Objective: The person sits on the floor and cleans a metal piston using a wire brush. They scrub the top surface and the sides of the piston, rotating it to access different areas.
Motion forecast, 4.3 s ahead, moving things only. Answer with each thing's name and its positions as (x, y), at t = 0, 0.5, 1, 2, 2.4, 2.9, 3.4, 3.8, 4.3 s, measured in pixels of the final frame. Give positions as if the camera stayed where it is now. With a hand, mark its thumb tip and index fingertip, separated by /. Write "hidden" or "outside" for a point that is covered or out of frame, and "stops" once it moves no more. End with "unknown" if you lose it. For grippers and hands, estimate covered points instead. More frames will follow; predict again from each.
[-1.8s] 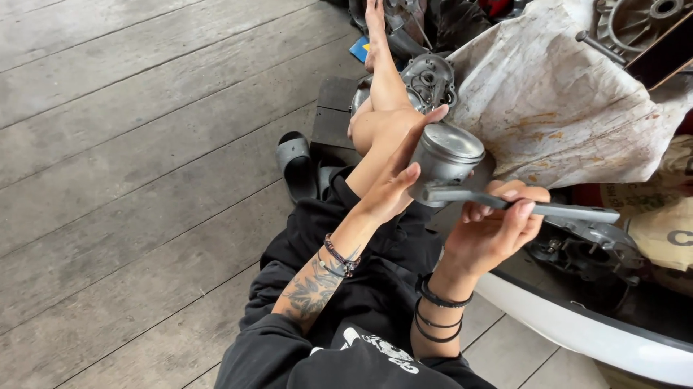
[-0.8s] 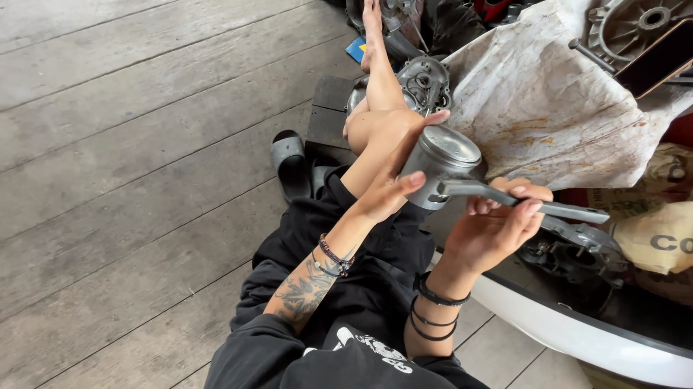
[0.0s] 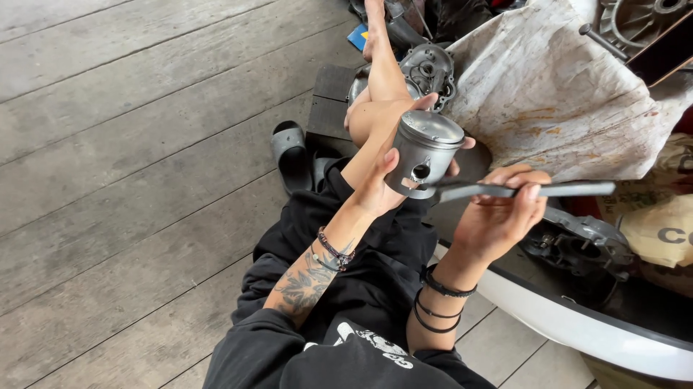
silver metal piston: (423, 152) (422, 155) (426, 158) (429, 153) (430, 153) (432, 154) (431, 154) (436, 159) (435, 161)
gray-handled wire brush: (520, 191) (517, 188) (507, 192) (508, 191) (510, 194) (512, 201) (509, 202) (524, 203) (511, 202)
left hand: (392, 151)/(432, 90) (394, 149)/(441, 98) (399, 157)/(440, 109) (404, 157)/(438, 95) (411, 170)/(431, 96) (418, 178)/(440, 101) (414, 178)/(439, 103) (425, 184)/(446, 110) (421, 187)/(452, 114)
right hand: (543, 188)/(518, 186) (533, 192)/(512, 183) (526, 192)/(505, 183) (519, 186)/(498, 188) (521, 193)/(502, 195) (522, 196)/(501, 201) (522, 198)/(500, 201) (535, 197)/(512, 199) (526, 197)/(505, 198)

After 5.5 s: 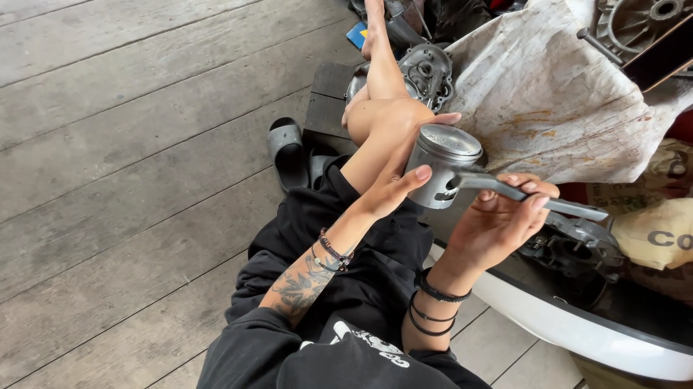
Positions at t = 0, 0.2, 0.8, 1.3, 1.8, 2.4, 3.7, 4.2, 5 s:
silver metal piston: (442, 164) (445, 159) (441, 161) (435, 154) (433, 157) (434, 154) (421, 158) (432, 151) (434, 152)
gray-handled wire brush: (527, 198) (539, 197) (519, 202) (524, 200) (525, 205) (507, 203) (513, 207) (522, 206) (538, 206)
left hand: (428, 169)/(455, 112) (418, 157)/(450, 110) (427, 163)/(458, 122) (406, 144)/(448, 105) (406, 165)/(450, 118) (400, 161)/(447, 103) (394, 164)/(445, 131) (408, 161)/(448, 116) (421, 171)/(447, 123)
right hand: (547, 204)/(529, 193) (557, 201)/(538, 191) (536, 200)/(512, 196) (535, 197)/(517, 190) (538, 209)/(517, 196) (522, 213)/(501, 199) (529, 213)/(502, 201) (526, 207)/(496, 199) (547, 206)/(519, 202)

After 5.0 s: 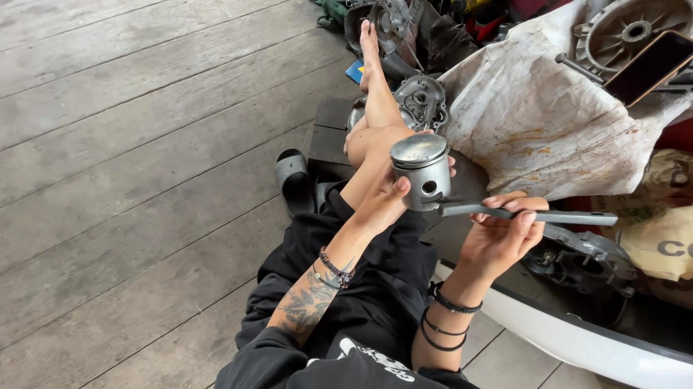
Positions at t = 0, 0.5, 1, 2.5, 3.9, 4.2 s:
gray-handled wire brush: (525, 216) (519, 221) (515, 218) (492, 217) (463, 223) (456, 253)
left hand: (410, 188)/(432, 145) (409, 205)/(427, 151) (414, 190)/(438, 147) (376, 180)/(404, 143) (403, 144)/(430, 141) (403, 143)/(430, 140)
right hand: (532, 216)/(507, 214) (528, 222)/(503, 219) (527, 219)/(501, 215) (488, 236)/(510, 220) (469, 232)/(474, 216) (461, 259)/(465, 242)

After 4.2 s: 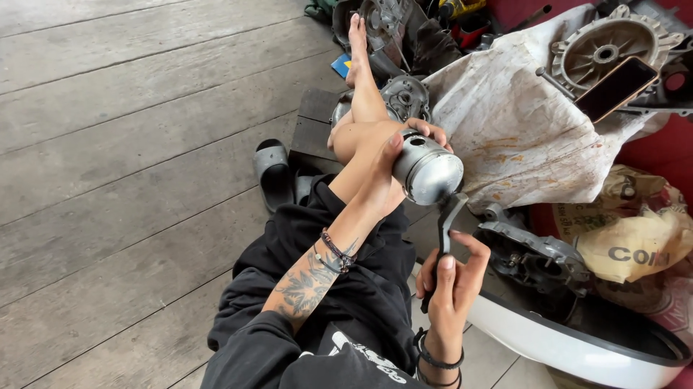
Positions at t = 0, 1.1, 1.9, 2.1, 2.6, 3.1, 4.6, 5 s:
gray-handled wire brush: (443, 250) (456, 222) (505, 192) (492, 210) (507, 184) (499, 201) (501, 183) (469, 226)
left hand: (399, 136)/(424, 136) (399, 143)/(427, 140) (389, 143)/(426, 139) (385, 139)/(426, 137) (383, 138)/(425, 134) (382, 138)/(420, 135) (385, 142)/(422, 133) (386, 142)/(424, 139)
right hand: (448, 255)/(452, 239) (457, 233)/(466, 202) (493, 188)/(492, 187) (486, 211)/(486, 209) (504, 187)/(500, 176) (494, 203)/(488, 187) (500, 185)/(490, 163) (472, 235)/(456, 206)

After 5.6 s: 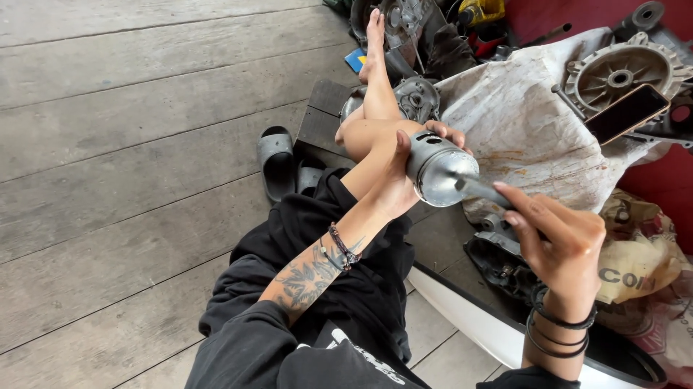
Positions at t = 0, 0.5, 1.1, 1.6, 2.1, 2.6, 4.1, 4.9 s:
gray-handled wire brush: (516, 209) (532, 184) (515, 214) (531, 204) (521, 207) (528, 174) (508, 209) (505, 193)
left hand: (400, 135)/(443, 137) (394, 132)/(438, 137) (396, 131)/(437, 136) (420, 151)/(443, 135) (428, 150)/(448, 137) (425, 155)/(447, 138) (415, 151)/(445, 135) (412, 146)/(443, 132)
right hand: (507, 211)/(504, 187) (527, 191)/(518, 168) (508, 217)/(503, 195) (519, 207)/(510, 195) (489, 208)/(489, 200) (518, 164)/(516, 168) (485, 201)/(484, 193) (493, 189)/(493, 167)

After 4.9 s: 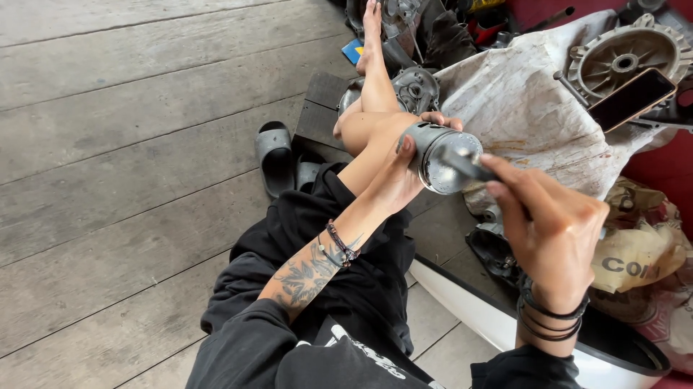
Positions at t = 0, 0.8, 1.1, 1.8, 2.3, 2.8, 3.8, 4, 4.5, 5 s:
gray-handled wire brush: (504, 186) (514, 175) (511, 198) (509, 174) (523, 199) (541, 180) (495, 214) (509, 182) (512, 184) (503, 200)
right hand: (491, 182)/(491, 160) (506, 171)/(506, 155) (499, 195)/(502, 176) (498, 164)/(495, 153) (521, 195)/(517, 183) (534, 171)/(530, 159) (476, 205)/(479, 190) (496, 183)/(502, 165) (500, 179)/(502, 165) (490, 192)/(492, 181)

